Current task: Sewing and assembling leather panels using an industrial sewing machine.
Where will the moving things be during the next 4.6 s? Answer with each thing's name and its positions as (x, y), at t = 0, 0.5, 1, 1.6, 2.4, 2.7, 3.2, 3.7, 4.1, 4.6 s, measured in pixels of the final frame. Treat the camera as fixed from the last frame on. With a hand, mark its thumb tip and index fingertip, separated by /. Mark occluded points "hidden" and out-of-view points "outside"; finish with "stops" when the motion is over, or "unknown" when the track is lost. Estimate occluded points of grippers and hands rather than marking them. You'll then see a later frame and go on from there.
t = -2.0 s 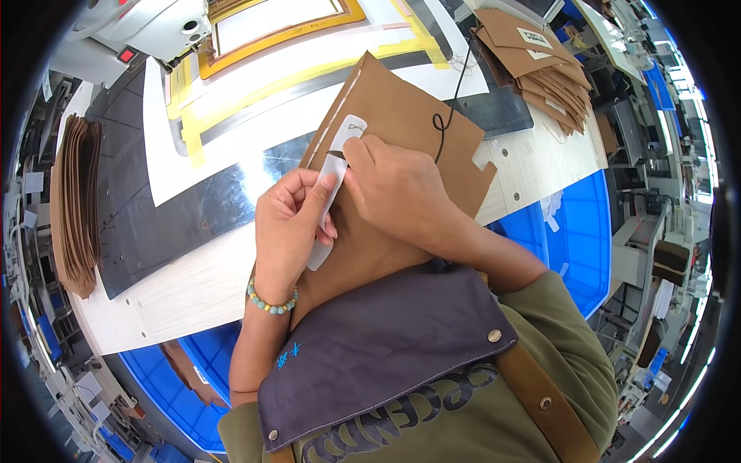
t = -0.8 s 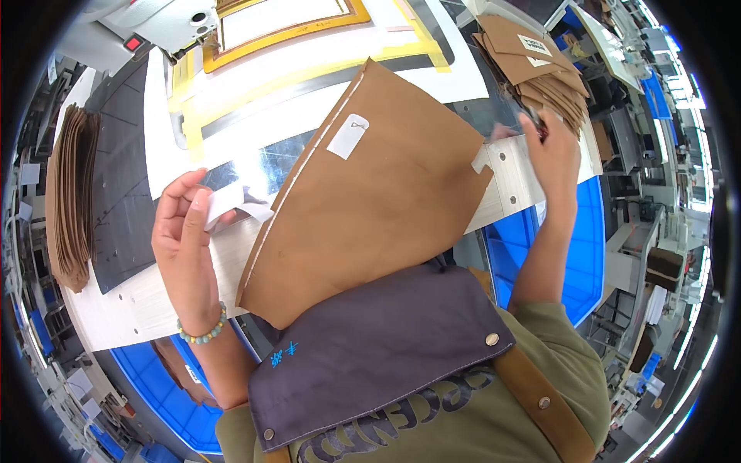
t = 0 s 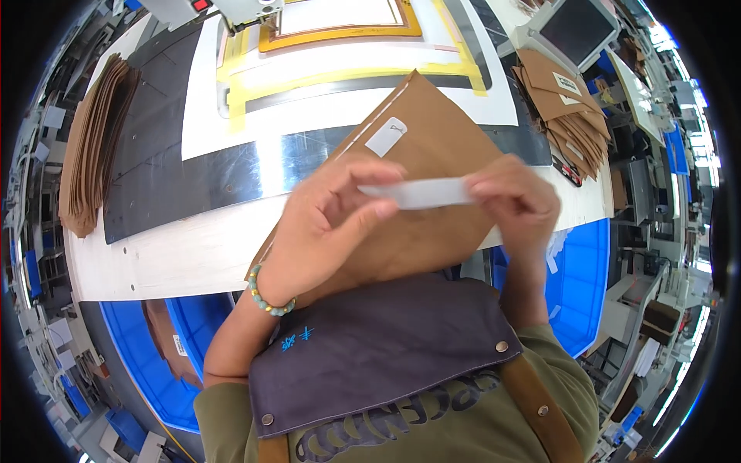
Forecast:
brown leather panel: (399, 203) (254, 224) (114, 342) hidden hidden hidden hidden hidden hidden hidden
white label strip: (419, 193) (531, 124) (520, 106) (605, 185) hidden hidden hidden hidden hidden hidden
thread snips on a black cord: (567, 171) (567, 171) (567, 171) (567, 171) (567, 171) (561, 177) (577, 127) hidden hidden hidden
left hand: (395, 213)/(399, 177) (205, 215)/(186, 206) (141, 379)/(131, 371) (123, 234)/(125, 222) (213, 153)/(218, 135) (233, 138)/(240, 119) (251, 126)/(262, 109) (263, 135)/(272, 114) (259, 135)/(270, 115) (259, 135)/(267, 118)
right hand: (470, 194)/(474, 191) (542, 132)/(543, 122) (533, 131)/(531, 122) (627, 218)/(630, 208) (582, 155)/(583, 147) (565, 190)/(566, 168) (587, 121)/(577, 114) (335, 17)/(326, 17) (321, 34)/(304, 29) (320, 33)/(307, 34)

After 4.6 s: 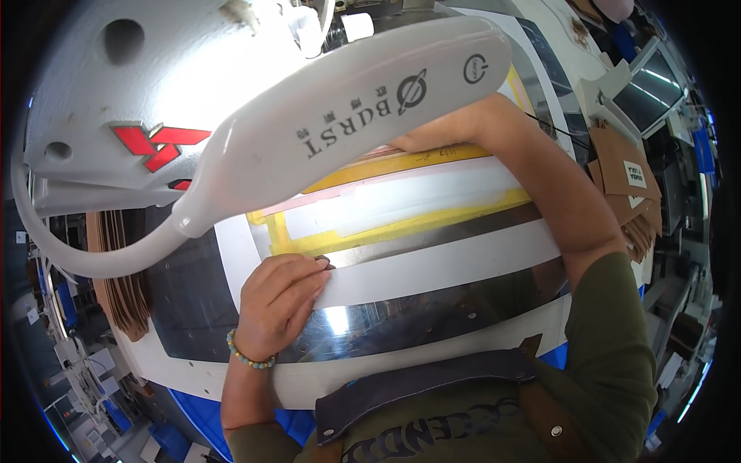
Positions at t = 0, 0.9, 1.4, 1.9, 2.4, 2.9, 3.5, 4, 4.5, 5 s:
right hand: (370, 147)/(351, 145) (355, 147)/(341, 143) (368, 147)/(358, 140) (363, 150)/(365, 139) (359, 155)/(358, 142) (355, 154)/(356, 143) (349, 156)/(343, 143) (352, 145)/(337, 136) (356, 155)/(348, 147) (355, 155)/(348, 150)

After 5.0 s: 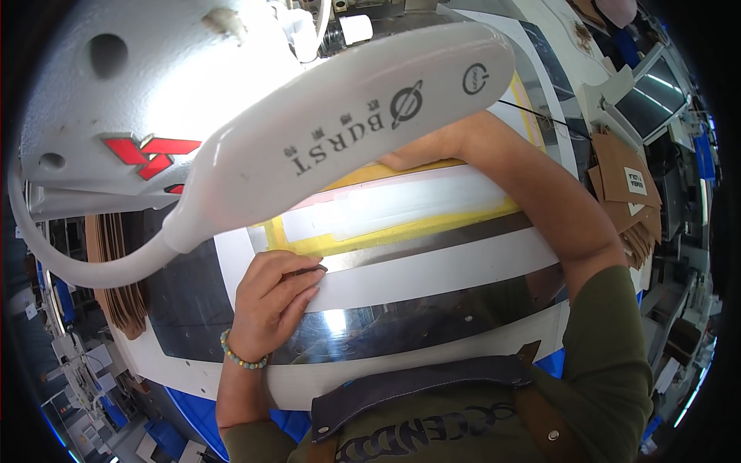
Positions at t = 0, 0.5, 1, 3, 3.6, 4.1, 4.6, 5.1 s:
right hand: (354, 158)/(347, 153) (350, 155)/(345, 151) (345, 157)/(335, 151) (347, 150)/(339, 142) (358, 147)/(348, 137) (355, 150)/(347, 142) stops

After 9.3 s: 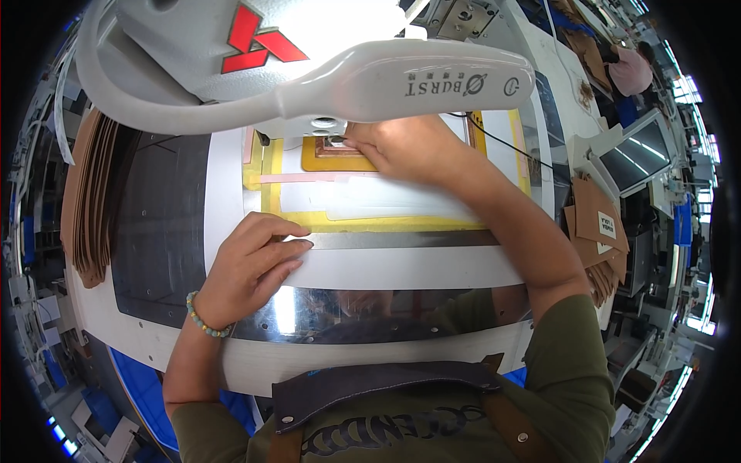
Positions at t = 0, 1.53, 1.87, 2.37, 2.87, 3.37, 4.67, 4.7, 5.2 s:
thread snips on a black cord: (342, 140) (390, 326) (382, 343) (345, 369) (399, 324) (335, 355) (392, 295) (392, 295) (497, 208)
right hand: (359, 145)/(357, 138) (407, 335)/(388, 319) (397, 349)/(377, 345) (358, 369)/(327, 372) (398, 322)/(382, 312) (354, 350)/(330, 351) (414, 317)/(398, 296) (413, 317)/(398, 296) (501, 214)/(501, 192)

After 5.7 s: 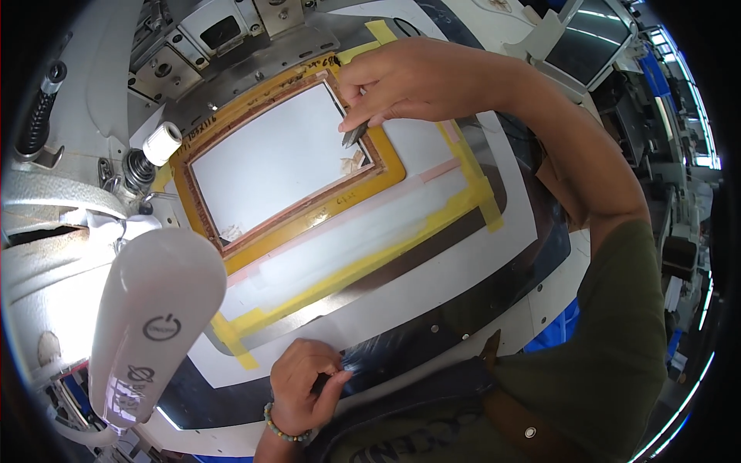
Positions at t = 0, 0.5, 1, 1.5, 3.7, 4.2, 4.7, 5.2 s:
thread snips on a black cord: (355, 132) (356, 148) (355, 133) (353, 142) (349, 151) (348, 153) (340, 156) (312, 155)
right hand: (370, 128)/(347, 127) (364, 137)/(348, 146) (367, 122)/(345, 133) (366, 129)/(345, 141) (362, 140)/(342, 152) (360, 143)/(342, 156) (353, 149)/(334, 157) (327, 150)/(300, 160)

